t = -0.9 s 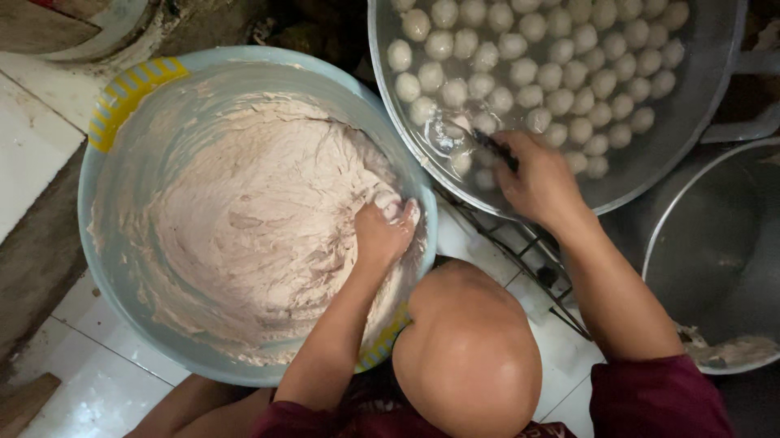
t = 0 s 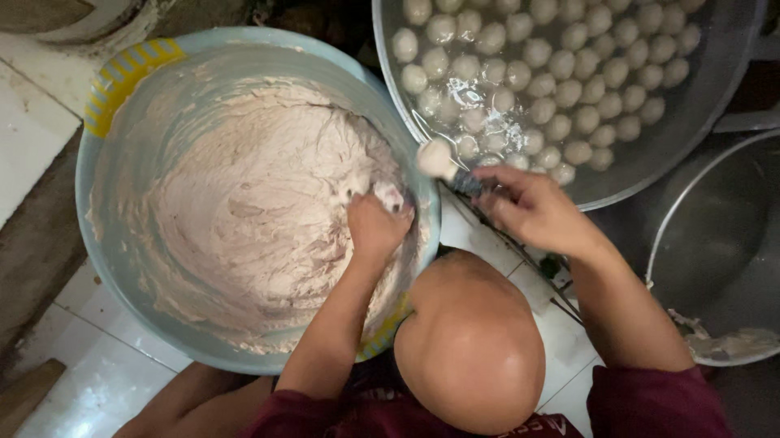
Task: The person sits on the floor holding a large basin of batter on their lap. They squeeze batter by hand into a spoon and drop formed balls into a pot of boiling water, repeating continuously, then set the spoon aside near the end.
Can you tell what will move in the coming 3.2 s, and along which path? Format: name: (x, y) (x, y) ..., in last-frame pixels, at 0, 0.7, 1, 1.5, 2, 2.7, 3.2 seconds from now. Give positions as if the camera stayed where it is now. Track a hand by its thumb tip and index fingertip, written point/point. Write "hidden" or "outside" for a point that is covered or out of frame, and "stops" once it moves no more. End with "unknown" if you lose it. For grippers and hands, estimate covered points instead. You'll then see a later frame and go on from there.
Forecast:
metal spoon with dark handle: (456, 176) (445, 203) (445, 198) (535, 134) (514, 267) hidden hidden
left hand: (410, 204)/(387, 206) (423, 200)/(417, 189) (421, 199)/(401, 187) (368, 197)/(339, 203) (332, 204)/(318, 194) (322, 190)/(296, 173) (317, 229)/(294, 212)
right hand: (490, 203)/(474, 177) (469, 226)/(455, 197) (475, 216)/(456, 193) (530, 165)/(549, 125) (507, 279)/(510, 269) (462, 262)/(461, 248) (492, 302)/(492, 296)

